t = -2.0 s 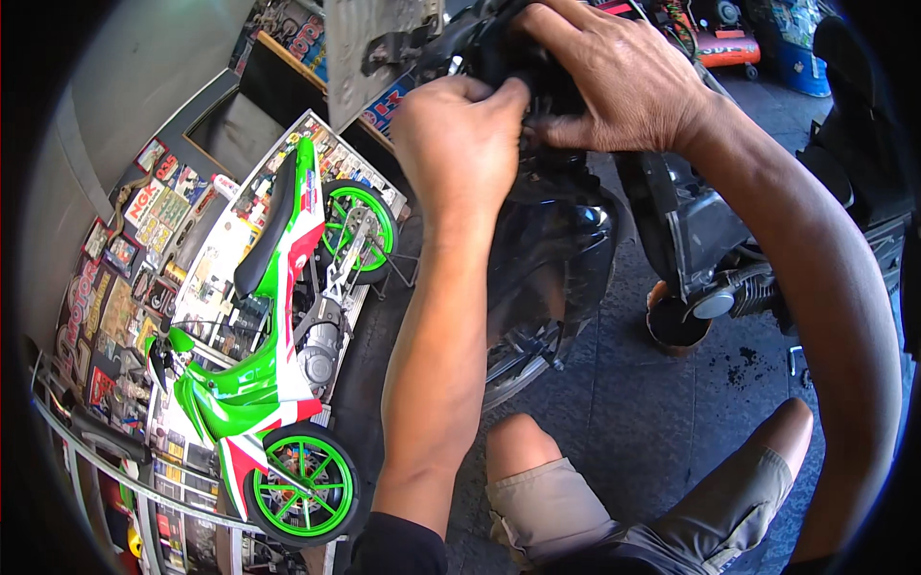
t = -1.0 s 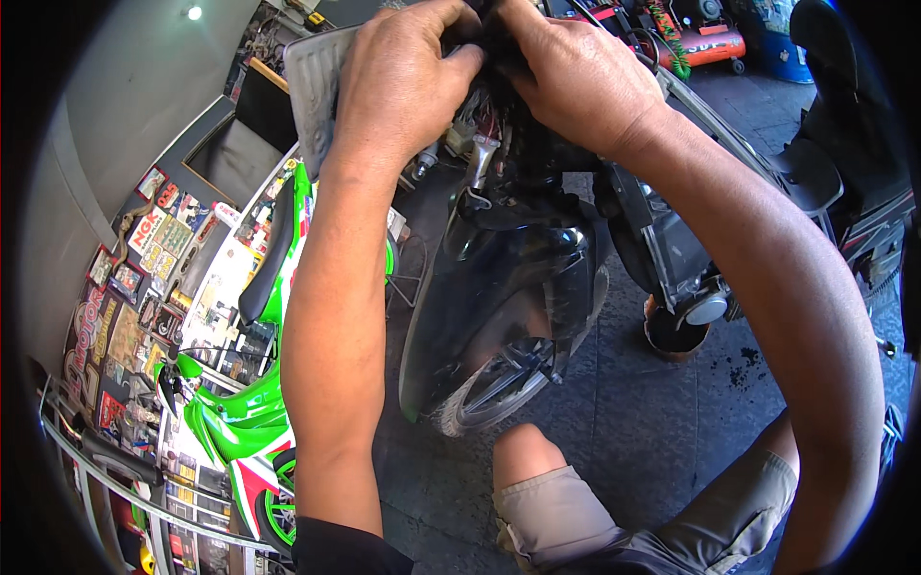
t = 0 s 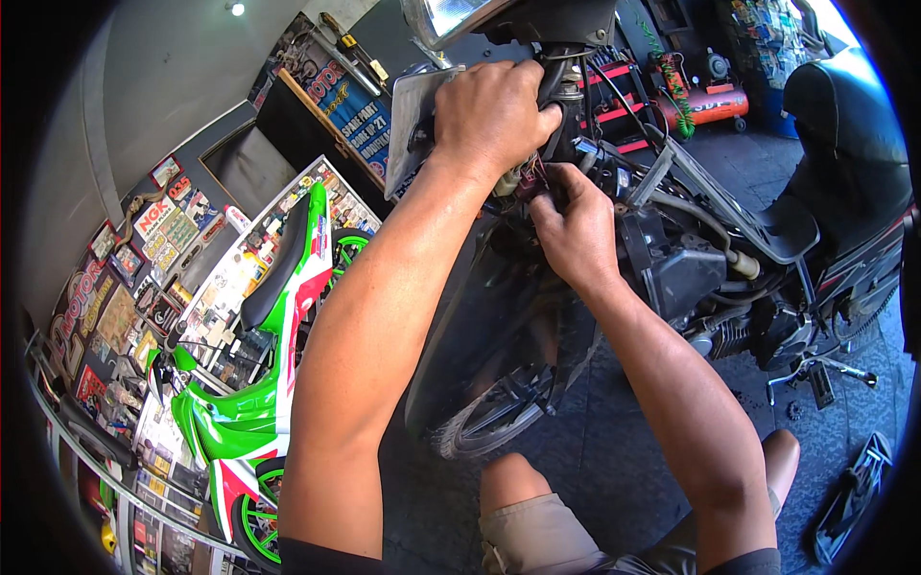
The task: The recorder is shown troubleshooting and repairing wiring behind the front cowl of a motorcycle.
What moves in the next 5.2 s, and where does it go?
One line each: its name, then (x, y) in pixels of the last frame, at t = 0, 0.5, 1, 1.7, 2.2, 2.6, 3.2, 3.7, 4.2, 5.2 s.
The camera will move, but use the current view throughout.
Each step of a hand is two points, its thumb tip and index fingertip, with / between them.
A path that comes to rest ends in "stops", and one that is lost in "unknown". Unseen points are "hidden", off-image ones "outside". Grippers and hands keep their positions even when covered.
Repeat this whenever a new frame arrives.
black rubber wiring boot: (558, 129) (540, 145) (541, 145) (526, 133) (526, 142) (527, 143) (530, 144) (537, 143) (537, 142) (529, 149)
bundle of coloured wires with connectors: (524, 181) (533, 192) (530, 187) (526, 180) (526, 184) (521, 187) (521, 188) (525, 187) (525, 187) (538, 193)
left hand: (547, 109)/(521, 89) (514, 151)/(495, 140) (524, 170)/(494, 152) (495, 142)/(491, 169) (508, 184)/(502, 176) (515, 193)/(503, 164) (512, 188)/(505, 162) (507, 178)/(507, 159) (512, 174)/(511, 156) (540, 206)/(529, 185)
right hand: (538, 196)/(541, 177) (542, 199)/(542, 180) (555, 177)/(543, 183) (543, 151)/(563, 150) (553, 168)/(562, 165) (548, 166)/(565, 166) (557, 192)/(563, 177) (555, 185)/(569, 173) (557, 179)/(575, 177) (558, 193)/(563, 188)

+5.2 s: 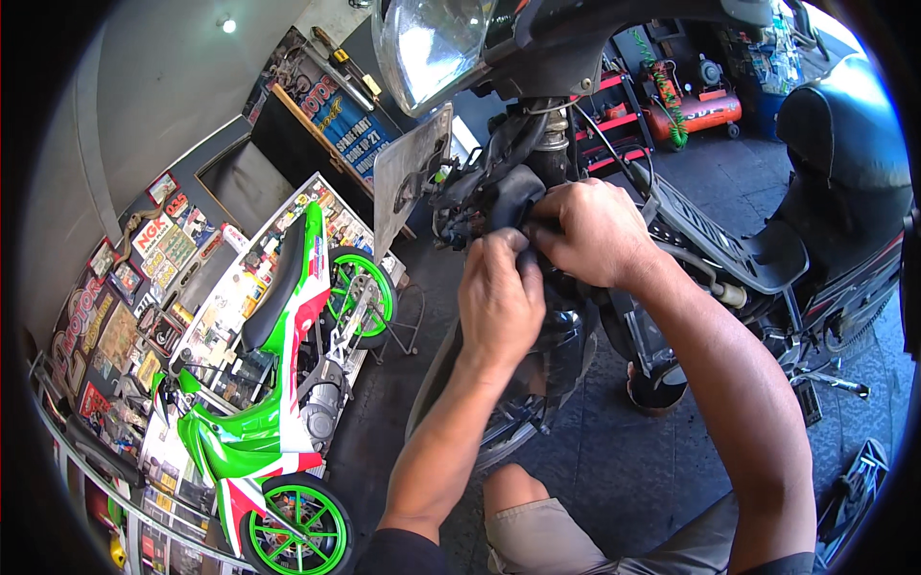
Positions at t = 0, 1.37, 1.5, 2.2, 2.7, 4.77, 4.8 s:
bundle of coloured wires with connectors: (524, 241) (506, 254) (505, 260) (488, 251) (502, 251) stops
left hand: (526, 254)/(514, 236) (484, 246)/(496, 252) (492, 249)/(498, 259) (473, 220)/(466, 234) (480, 227)/(486, 233) (493, 252)/(490, 237) (491, 255)/(489, 235)
right hand: (544, 239)/(549, 232) (550, 244)/(529, 224) (549, 251)/(523, 236) (534, 265)/(510, 247) (530, 262)/(526, 249) (528, 265)/(542, 250) (528, 265)/(541, 249)

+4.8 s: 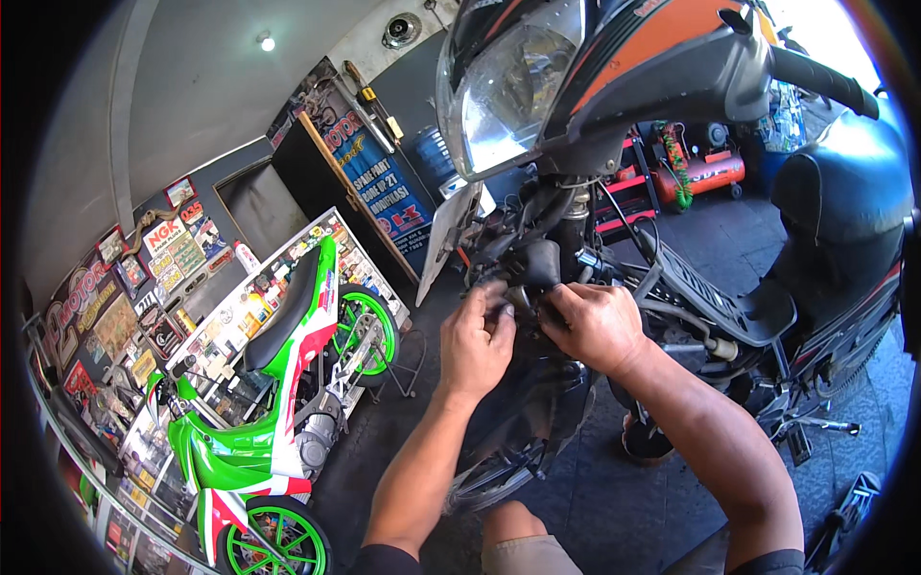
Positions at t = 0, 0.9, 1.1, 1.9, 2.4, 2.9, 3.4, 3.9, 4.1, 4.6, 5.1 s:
bundle of coloured wires with connectors: (524, 303) (528, 311) (528, 310) (536, 305) (533, 306) (536, 307) (533, 305) (537, 305) (538, 305) (538, 307) (544, 311)
left hand: (511, 307)/(511, 289) (508, 312)/(513, 296) (508, 310)/(509, 298) (520, 318)/(523, 299) (519, 313)/(519, 300) (520, 315)/(523, 303) (516, 313)/(520, 299) (520, 314)/(523, 302) (522, 314)/(524, 302) (528, 314)/(531, 298) (535, 307)/(531, 299)
right hand: (544, 318)/(556, 305) (542, 322)/(551, 302) (543, 322)/(553, 301) (545, 320)/(553, 301) (545, 319)/(556, 303) (552, 319)/(555, 307) (546, 317)/(553, 303) (550, 317)/(553, 303) (550, 316)/(553, 302) (553, 328)/(548, 302) (771, 98)/(745, 84)

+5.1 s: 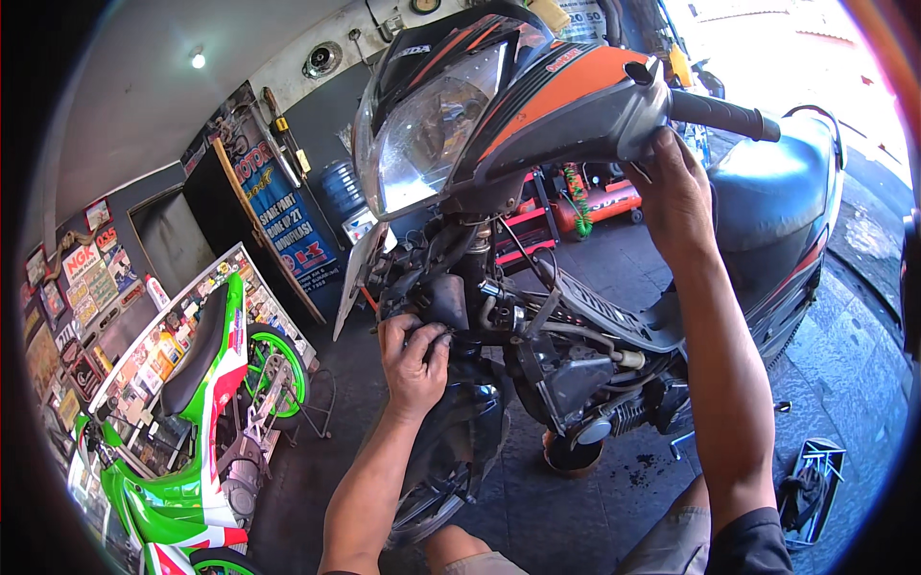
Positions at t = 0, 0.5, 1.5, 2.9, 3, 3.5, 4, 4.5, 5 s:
bundle of coloured wires with connectors: (452, 341) (455, 337) (464, 338) (464, 338) (463, 335) (474, 330) stops
left hand: (442, 337)/(439, 330) (447, 338)/(445, 326) (449, 340)/(447, 326) (455, 338)/(452, 327) (457, 337)/(453, 327) (468, 336)/(463, 322) (478, 337)/(470, 324) stops
right hand: (668, 134)/(645, 122) (673, 133)/(661, 115) (494, 357)/(486, 346) (650, 68)/(630, 36) (646, 47)/(635, 41) (684, 86)/(635, 37) (684, 95)/(645, 37) (677, 101)/(625, 42) (692, 82)/(672, 55)

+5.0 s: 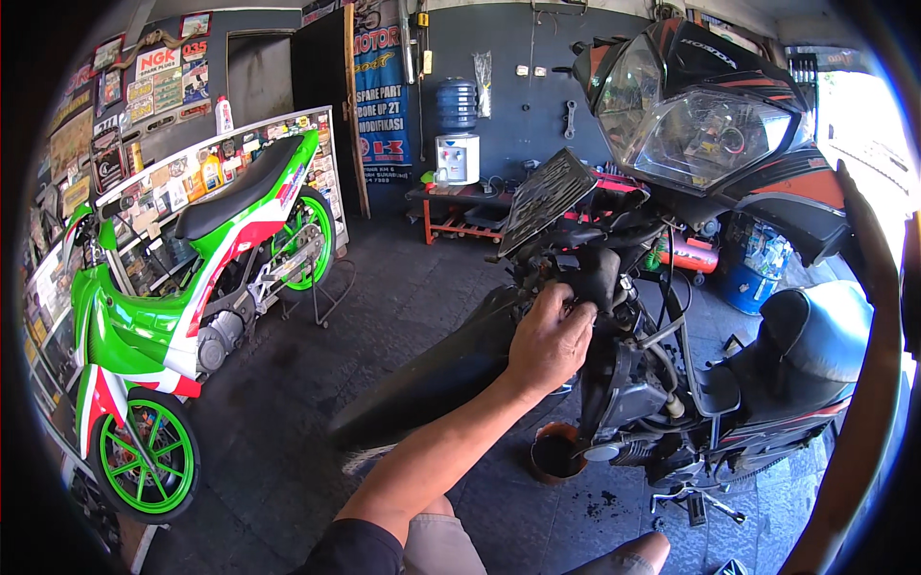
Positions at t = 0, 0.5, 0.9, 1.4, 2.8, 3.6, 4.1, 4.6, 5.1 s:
bundle of coloured wires with connectors: (591, 313) (597, 316) (597, 315) (591, 316) (589, 320) (585, 319) (579, 321) (571, 320) (570, 312)
right hand: (846, 224)/(845, 194) (743, 242)/(732, 228) unknown

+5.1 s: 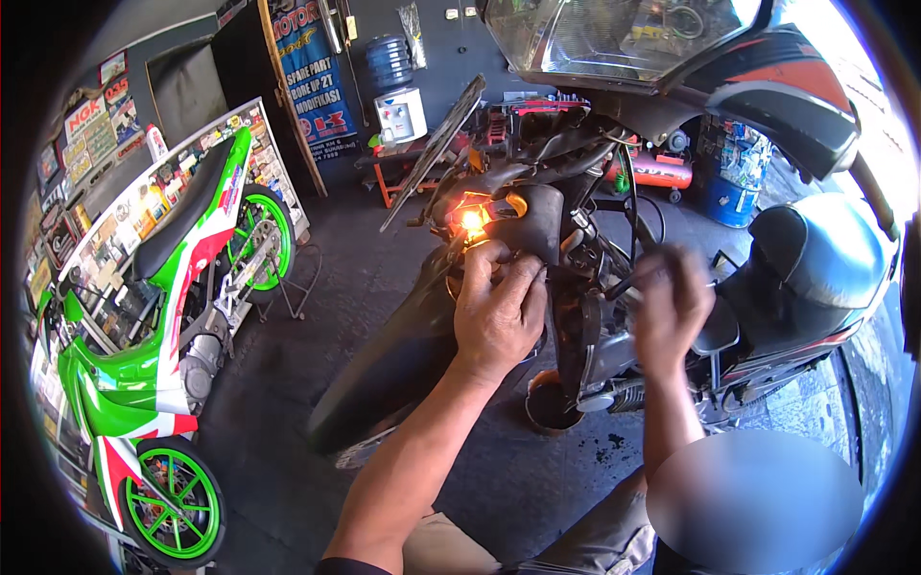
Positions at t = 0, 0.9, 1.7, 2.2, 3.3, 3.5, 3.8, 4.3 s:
left hand: (533, 275)/(537, 261) (511, 280)/(520, 259) (501, 272)/(511, 256) (500, 273)/(508, 259) (498, 274)/(525, 264) (503, 272)/(523, 268) (502, 275)/(510, 270) (504, 284)/(510, 254)
right hand: (660, 244)/(654, 234) (555, 287)/(540, 257) (541, 286)/(548, 263) (542, 286)/(550, 264) (541, 288)/(552, 267) (538, 287)/(552, 266) (537, 285)/(552, 266) (539, 277)/(550, 263)

